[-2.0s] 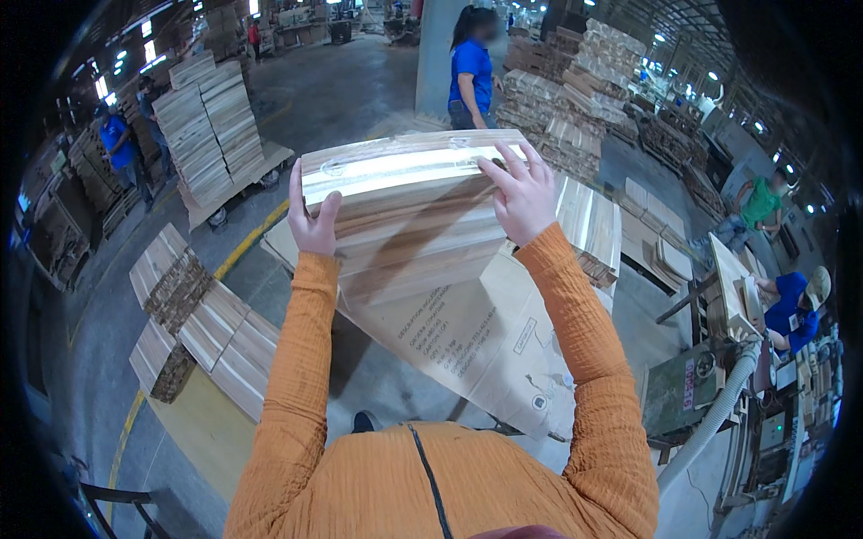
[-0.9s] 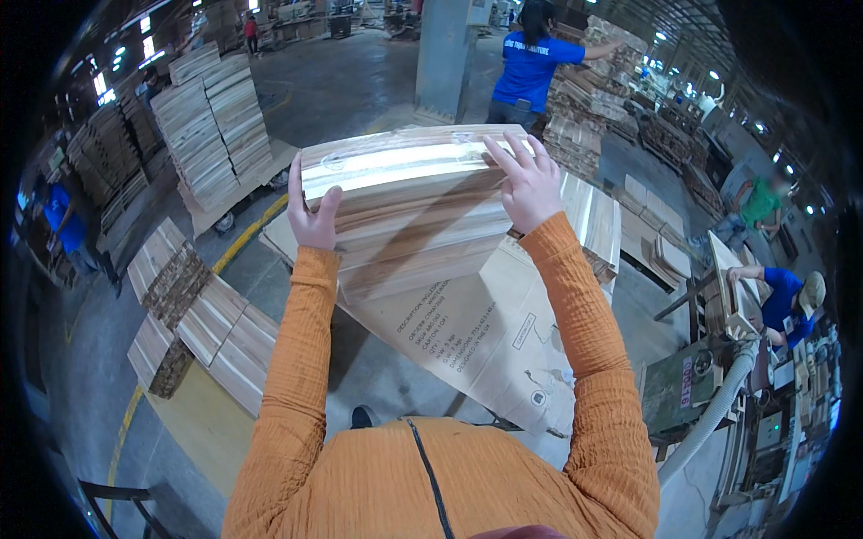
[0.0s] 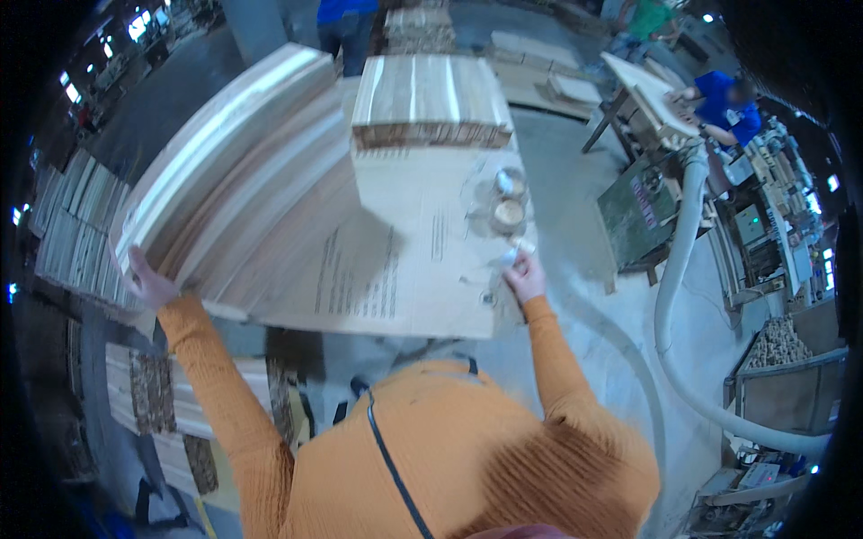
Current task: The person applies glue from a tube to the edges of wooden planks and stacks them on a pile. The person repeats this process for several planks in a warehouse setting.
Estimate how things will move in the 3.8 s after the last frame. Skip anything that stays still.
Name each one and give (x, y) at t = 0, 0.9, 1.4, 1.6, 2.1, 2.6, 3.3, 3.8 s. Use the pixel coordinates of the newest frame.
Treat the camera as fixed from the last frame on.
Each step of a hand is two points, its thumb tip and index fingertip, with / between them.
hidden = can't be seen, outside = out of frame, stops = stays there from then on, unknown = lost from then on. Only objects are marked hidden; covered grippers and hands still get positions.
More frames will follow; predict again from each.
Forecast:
bundle of wooden planks: (249, 175) (230, 192) (220, 195) (221, 194) (227, 190) (229, 180) (248, 181) (234, 186)
small white glue bottle: (508, 257) (263, 31) (263, 61) (259, 62) (269, 46) outside (302, 8) (295, 8)
left hand: (131, 250)/(120, 243) (145, 234)/(119, 231) (142, 238)/(115, 233) (143, 237)/(115, 232) (150, 227)/(117, 228) (140, 248)/(116, 237) (64, 235)/(74, 222) (121, 257)/(133, 243)
right hand: (505, 268)/(512, 254) (285, 18)/(288, 25) (282, 30)/(289, 39) (277, 32)/(287, 42) (305, 13)/(304, 21) outside (313, 2)/(320, 11) (312, 2)/(319, 9)

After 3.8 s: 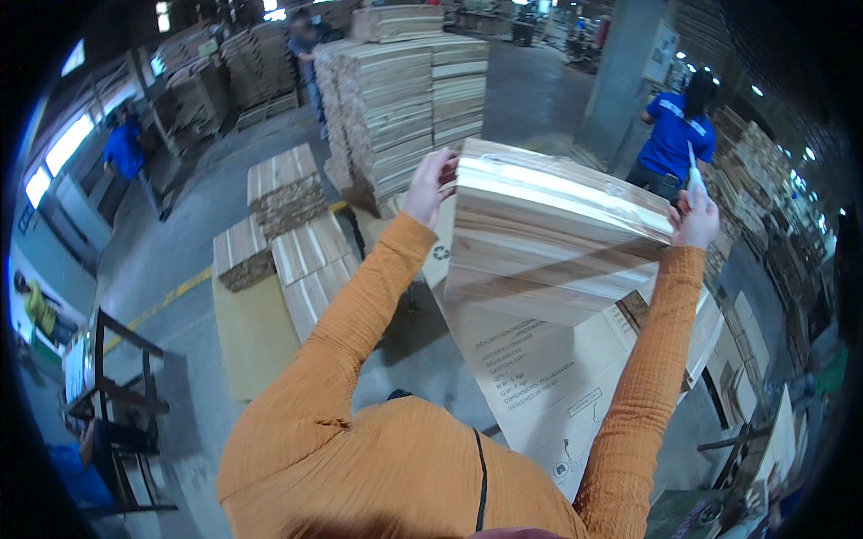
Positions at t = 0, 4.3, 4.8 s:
small white glue bottle: (696, 185) (661, 202) (665, 197)
right hand: (698, 182)/(694, 189) (668, 181)/(665, 192) (675, 177)/(671, 190)

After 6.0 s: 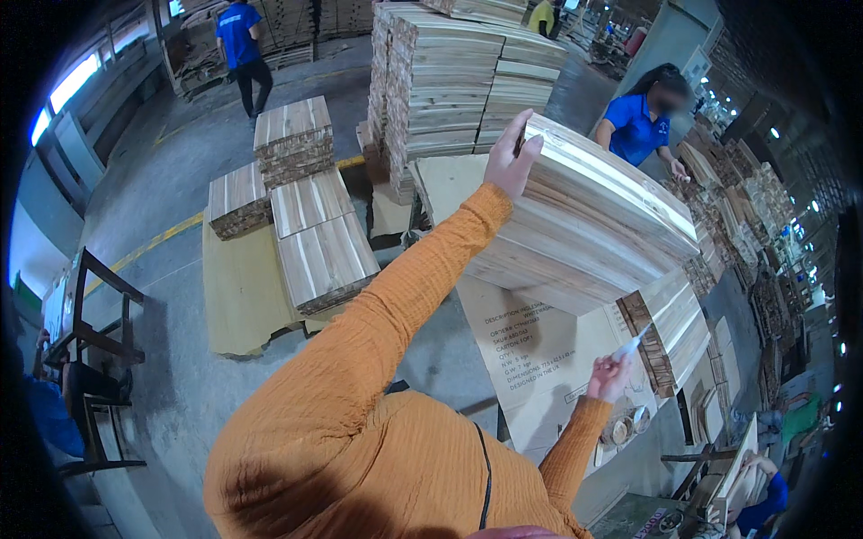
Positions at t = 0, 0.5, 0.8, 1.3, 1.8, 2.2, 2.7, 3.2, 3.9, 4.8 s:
bundle of wooden planks: (587, 222) (588, 213) (593, 214) (585, 214) (585, 233) (595, 274) (602, 276) (595, 270) (607, 224) (570, 241)
small white glue bottle: (626, 350) (562, 369) (559, 366) (717, 313) (724, 265) (737, 268) (739, 274) (734, 268) (730, 245) (723, 230)
left hand: (539, 140)/(529, 116) (537, 138)/(528, 114) (536, 140)/(528, 112) (526, 106)/(528, 102) (573, 77)/(566, 55) (467, 221)/(472, 204) (360, 181)/(350, 183) (433, 142)/(428, 137) (535, 210)/(552, 144) (441, 113)/(461, 176)
right hand: (628, 355)/(625, 352) (556, 366)/(558, 367) (553, 364)/(556, 365) (711, 309)/(710, 302) (722, 258)/(722, 257) (736, 263)/(725, 260) (737, 263)/(731, 267) (731, 258)/(728, 262) (726, 251)/(723, 251) (721, 233)/(714, 236)

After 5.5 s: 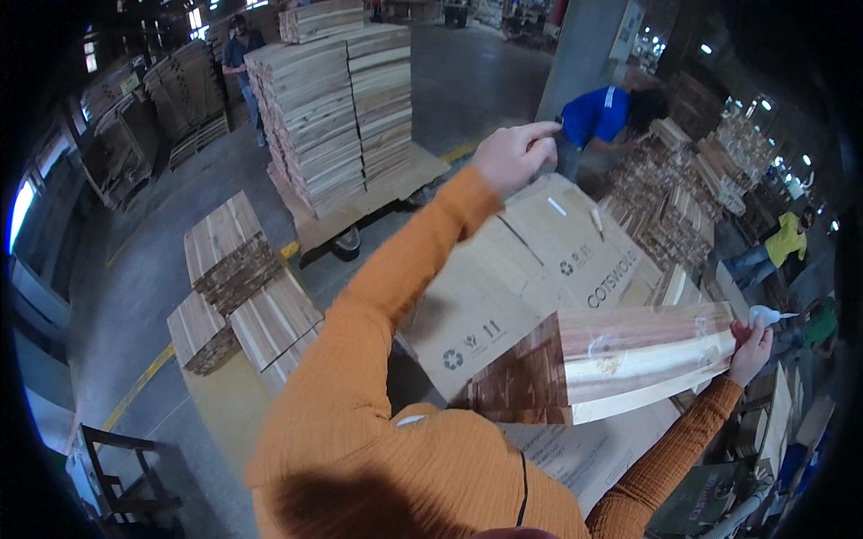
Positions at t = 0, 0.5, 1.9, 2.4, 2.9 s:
bundle of wooden planks: (607, 364) (608, 354) (654, 368) stops
left hand: (542, 151)/(551, 136) (517, 143)/(512, 136) (565, 439)/(593, 378) stops

